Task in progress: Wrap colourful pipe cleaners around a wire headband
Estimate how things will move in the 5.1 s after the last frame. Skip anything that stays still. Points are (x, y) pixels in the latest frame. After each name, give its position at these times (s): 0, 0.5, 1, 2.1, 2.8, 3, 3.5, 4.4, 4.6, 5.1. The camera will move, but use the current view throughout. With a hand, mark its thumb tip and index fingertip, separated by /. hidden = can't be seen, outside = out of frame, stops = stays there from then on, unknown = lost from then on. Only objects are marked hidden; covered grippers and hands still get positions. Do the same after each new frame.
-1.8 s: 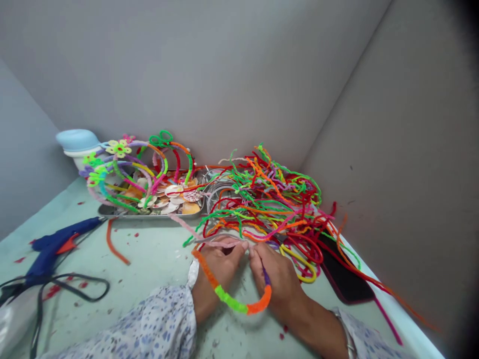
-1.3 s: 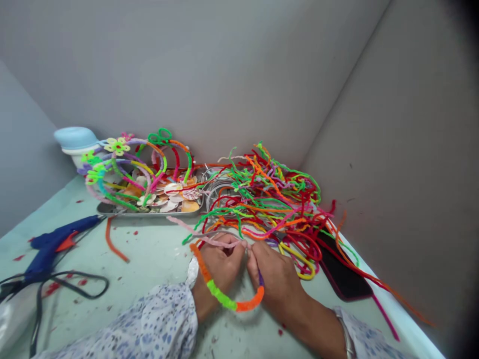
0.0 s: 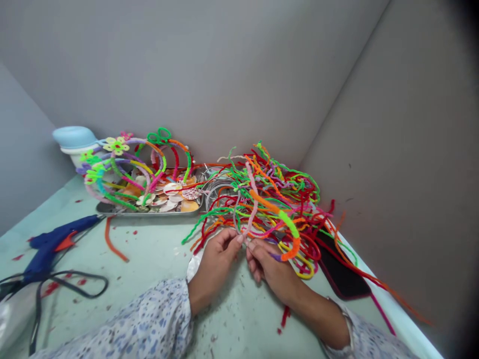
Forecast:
wire headband wrapped in orange, green and purple: (296, 241) (278, 277) (265, 304) (253, 323) (284, 273) (288, 273) (288, 286) (282, 305) (286, 300) (323, 251)
pale pink pipe cleaner: (255, 200) (258, 205) (255, 208) (253, 211) (250, 207) (249, 208) (247, 209) (238, 210) (242, 210) (235, 211)
left hand: (244, 236)/(243, 249) (243, 239)/(244, 248) (239, 241)/(242, 247) (237, 242)/(239, 250) (242, 241)/(241, 233) (242, 244)/(246, 244) (242, 238)/(250, 240) (241, 238)/(249, 240) (241, 237)/(246, 233) (239, 235)/(247, 226)
right hand: (249, 243)/(249, 259) (250, 252)/(252, 265) (251, 256)/(248, 262) (250, 257)/(249, 264) unknown

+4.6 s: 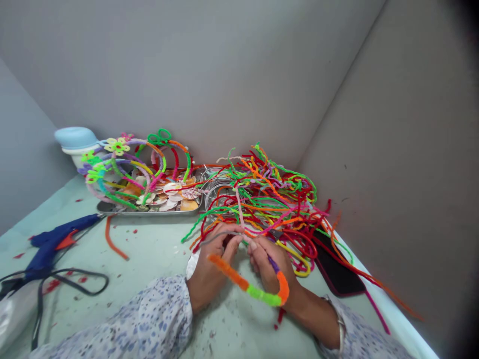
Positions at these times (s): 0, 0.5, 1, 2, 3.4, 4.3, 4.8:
wire headband wrapped in orange, green and purple: (282, 296) (317, 249) (307, 230) (277, 282) (299, 226) (294, 224) (293, 224)
pale pink pipe cleaner: (240, 209) (233, 210) (211, 224) (199, 242) (239, 226) (278, 224) (281, 220)
left hand: (239, 236)/(244, 232) (237, 233)/(245, 225) (247, 239)/(248, 229) (244, 238)/(241, 242) (246, 235)/(249, 241) stops

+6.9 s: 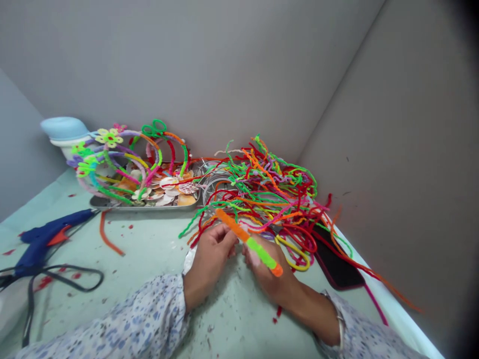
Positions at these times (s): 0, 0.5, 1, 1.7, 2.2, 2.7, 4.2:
wire headband wrapped in orange, green and purple: (275, 268) (248, 305) (258, 286) (288, 252) (285, 264) (271, 290) (306, 227)
pale pink pipe cleaner: (253, 253) (275, 227) (271, 219) (259, 209) (249, 208) (242, 211) (237, 214)
left hand: (240, 230)/(239, 241) (235, 235)/(238, 244) (237, 233)/(236, 244) (237, 230)/(242, 238) (238, 230)/(246, 230) (236, 228)/(242, 227) (247, 233)/(252, 234)
right hand: (247, 246)/(247, 259) (246, 250)/(246, 258) (247, 247)/(247, 259) (250, 240)/(248, 254) (252, 234)/(253, 251) (251, 240)/(246, 247) (253, 230)/(249, 245)

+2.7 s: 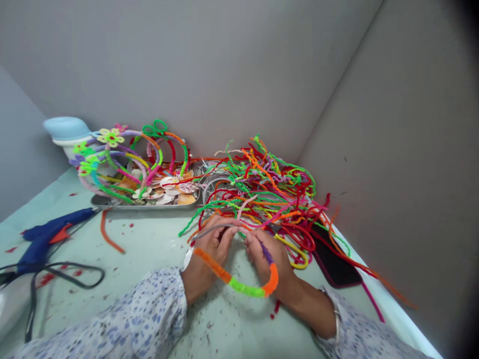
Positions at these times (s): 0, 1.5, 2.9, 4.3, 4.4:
wire headband wrapped in orange, green and purple: (269, 287) (304, 226) (324, 236) (307, 227) (308, 225)
pale pink pipe cleaner: (241, 209) (237, 212) (246, 206) (224, 207) (219, 205)
left hand: (235, 227)/(241, 225) (246, 231)/(251, 232) (265, 220)/(268, 215) (247, 217)/(247, 217) (248, 220)/(247, 221)
right hand: (250, 239)/(246, 245) (252, 228)/(248, 243) (264, 227)/(259, 240) (254, 225)/(250, 237) (255, 226)/(252, 238)

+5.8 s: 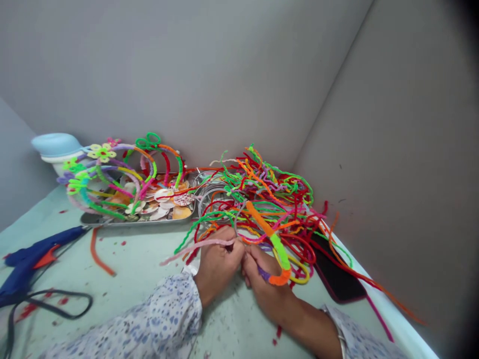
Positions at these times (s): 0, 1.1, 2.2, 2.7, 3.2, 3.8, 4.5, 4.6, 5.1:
wire headband wrapped in orange, green and purple: (284, 273) (302, 251) (294, 254) (284, 265) (283, 265) (269, 285) (259, 301) (259, 299) (287, 256)
pale pink pipe cleaner: (201, 243) (209, 240) (241, 245) (259, 240) (260, 237) (253, 243) (259, 215) (258, 215) (253, 225)
left hand: (236, 243)/(236, 255) (242, 230)/(245, 240) (245, 231)/(245, 245) (242, 233)/(242, 246) (244, 234)/(244, 246) (244, 236)/(242, 247) (241, 237)/(239, 246) (240, 237)/(238, 245) (241, 237)/(242, 237)
right hand: (242, 253)/(244, 271) (250, 241)/(246, 257) (249, 244)/(245, 258) (247, 246)/(246, 262) (248, 247)/(245, 260) (249, 252)/(245, 257) (248, 256)/(241, 255) (248, 257)/(240, 255) (251, 243)/(248, 255)

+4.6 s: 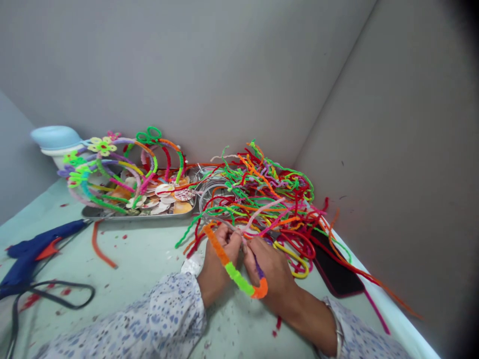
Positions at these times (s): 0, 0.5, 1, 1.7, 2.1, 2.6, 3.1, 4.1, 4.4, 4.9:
wire headband wrapped in orange, green and purple: (258, 292) (287, 251) (299, 249) (285, 265) (289, 276) (316, 248) (317, 246) (302, 243) (292, 247) (285, 255)
pale pink pipe cleaner: (259, 210) (253, 220) (250, 218) (247, 221) (245, 213) (243, 213) (235, 213) (231, 215) stops
left hand: (240, 232)/(239, 240) (241, 232)/(242, 232) (243, 233)/(249, 229) (240, 231)/(246, 235) (243, 232)/(248, 228) (251, 231)/(256, 226) (251, 233)/(251, 230) (251, 229)/(251, 229) (250, 231)/(251, 230) (251, 230)/(249, 235)
right hand: (248, 251)/(240, 250) (251, 238)/(249, 250) (250, 239)/(249, 253) (251, 244)/(251, 255) (253, 241)/(252, 253) (256, 235)/(252, 250) (256, 237)/(253, 251) (254, 235)/(251, 249) (252, 237)/(250, 250) (252, 242)/(248, 252)

